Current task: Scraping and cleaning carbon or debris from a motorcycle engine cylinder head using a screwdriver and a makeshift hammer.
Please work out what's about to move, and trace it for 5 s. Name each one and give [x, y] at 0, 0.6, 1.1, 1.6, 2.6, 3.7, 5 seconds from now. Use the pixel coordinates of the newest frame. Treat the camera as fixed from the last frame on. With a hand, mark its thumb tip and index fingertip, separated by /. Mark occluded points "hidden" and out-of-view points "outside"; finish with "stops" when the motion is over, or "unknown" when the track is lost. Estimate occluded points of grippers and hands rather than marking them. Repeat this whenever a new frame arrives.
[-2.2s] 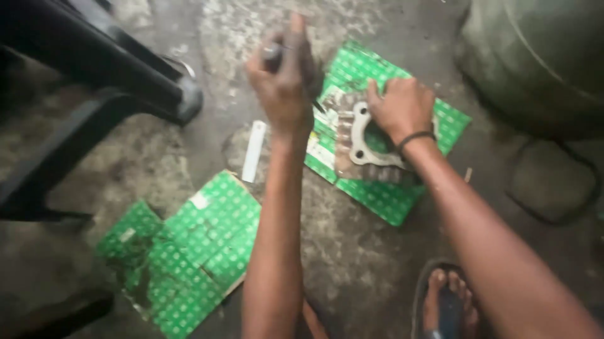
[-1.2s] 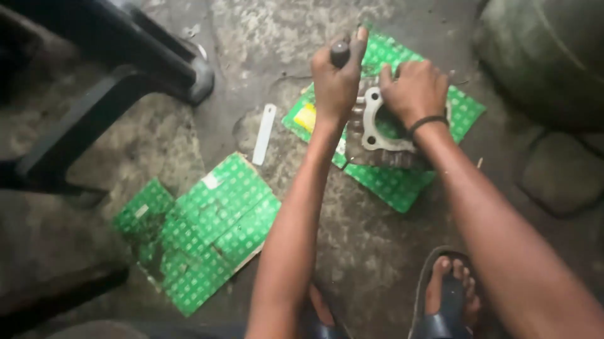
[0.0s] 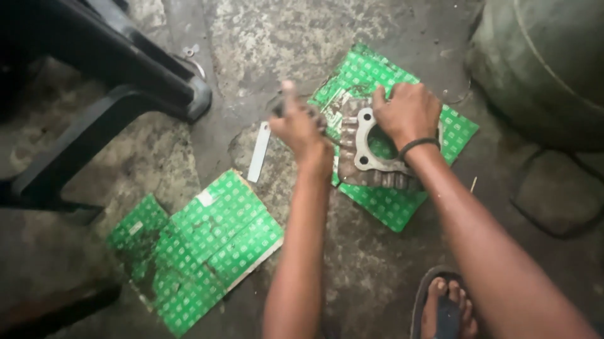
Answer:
black-handled screwdriver: [300, 121] [315, 116] [282, 101] [298, 93] [311, 93] [312, 80] [320, 123]
left hand: [285, 82]/[295, 102] [291, 78]/[310, 104] [273, 62]/[293, 93] [295, 54]/[313, 84] [296, 49]/[313, 86] [313, 39]/[322, 67] [304, 79]/[306, 88]

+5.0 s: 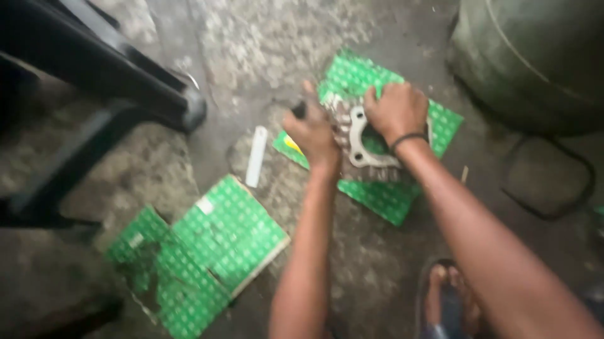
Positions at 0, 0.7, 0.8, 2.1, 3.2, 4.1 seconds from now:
black-handled screwdriver: [316, 121] [325, 178] stops
flat steel blade: [257, 156] [258, 150] [255, 152] [292, 108] [289, 115] [292, 148]
left hand: [299, 79]/[302, 87] [263, 141]/[252, 135] [257, 148]/[244, 136] [266, 71]/[286, 75] [245, 92]/[271, 104] [241, 120]/[264, 140]

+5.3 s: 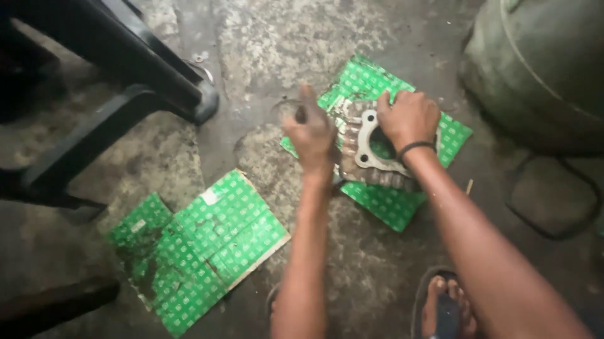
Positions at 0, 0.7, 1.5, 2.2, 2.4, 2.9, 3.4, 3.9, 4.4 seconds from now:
finned metal engine cylinder: [388, 144] [387, 141] [383, 135] [381, 136] [378, 134] [383, 138] [380, 140] [384, 141] [381, 134]
flat steel blade: [316, 129] [290, 132] [260, 112] [303, 112] [267, 107] [322, 117] [331, 95] [286, 102] [325, 105]
left hand: [294, 90]/[302, 95] [254, 85]/[295, 98] [208, 82]/[238, 89] [275, 78]/[296, 98] [236, 75]/[265, 95] [265, 84]/[295, 99] [316, 59]/[328, 72] [255, 52]/[283, 76] [292, 74]/[311, 95]
right hand: [384, 88]/[397, 101] [388, 87]/[401, 101] [399, 84]/[410, 102] [397, 86]/[408, 102] [397, 85]/[408, 103] [396, 86]/[408, 103] [393, 87]/[405, 104] stops

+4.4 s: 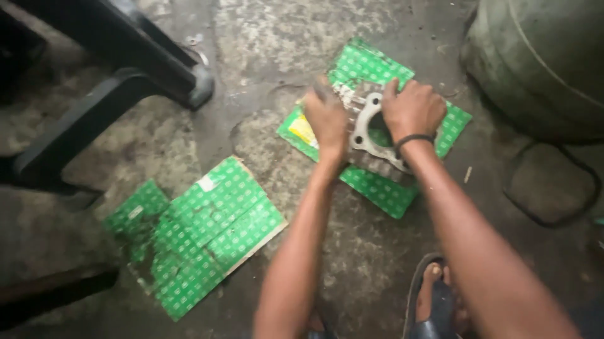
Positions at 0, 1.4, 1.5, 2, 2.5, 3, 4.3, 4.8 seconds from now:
black-handled screwdriver: [335, 171] [335, 171] [335, 171] [335, 171] [335, 171] [335, 171] [338, 172] [273, 120]
flat steel blade: [328, 102] [327, 109] [301, 102] [310, 115] [299, 110] [273, 120] [288, 152] [288, 152]
left hand: [295, 71]/[314, 91] [303, 83]/[321, 97] [284, 76]/[300, 81] [264, 79]/[292, 93] [238, 96]/[272, 112] [223, 102]/[250, 114] [343, 170]/[344, 150] [273, 116]/[269, 98]

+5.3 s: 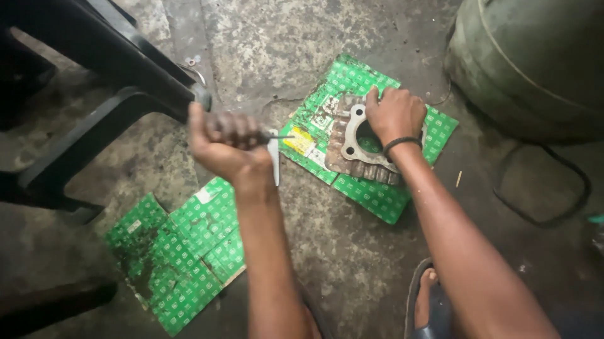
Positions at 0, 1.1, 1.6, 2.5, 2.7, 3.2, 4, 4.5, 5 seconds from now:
black-handled screwdriver: [247, 137] [271, 120] [241, 122] [231, 102] [307, 120] [282, 123] [271, 107] [304, 107] [298, 93]
left hand: [208, 110]/[225, 142] [265, 98]/[274, 122] [216, 96]/[233, 126] [199, 75]/[227, 110] [291, 93]/[307, 117] [235, 96]/[258, 123] [232, 87]/[248, 109] [291, 76]/[299, 99] [290, 66]/[298, 87]

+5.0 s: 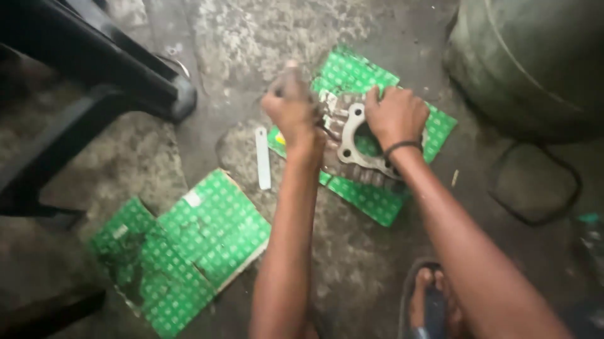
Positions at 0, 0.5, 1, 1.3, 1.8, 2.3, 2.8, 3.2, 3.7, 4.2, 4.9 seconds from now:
black-handled screwdriver: [298, 105] [279, 101] [258, 99] [314, 95] [332, 99] [286, 101] [319, 97] [315, 99] [308, 97] [321, 111] [322, 107]
left hand: [285, 70]/[294, 92] [259, 54]/[271, 77] [252, 54]/[272, 79] [313, 58]/[317, 91] [339, 61]/[342, 93] [286, 48]/[295, 90] [311, 59]/[321, 91] [317, 57]/[317, 91] [303, 57]/[314, 86] [326, 71]/[328, 104] [325, 70]/[326, 103]
right hand: [373, 94]/[387, 107] [370, 91]/[384, 106] [368, 90]/[381, 103] [367, 90]/[380, 104] [363, 95]/[376, 107] [358, 93]/[369, 106] stops

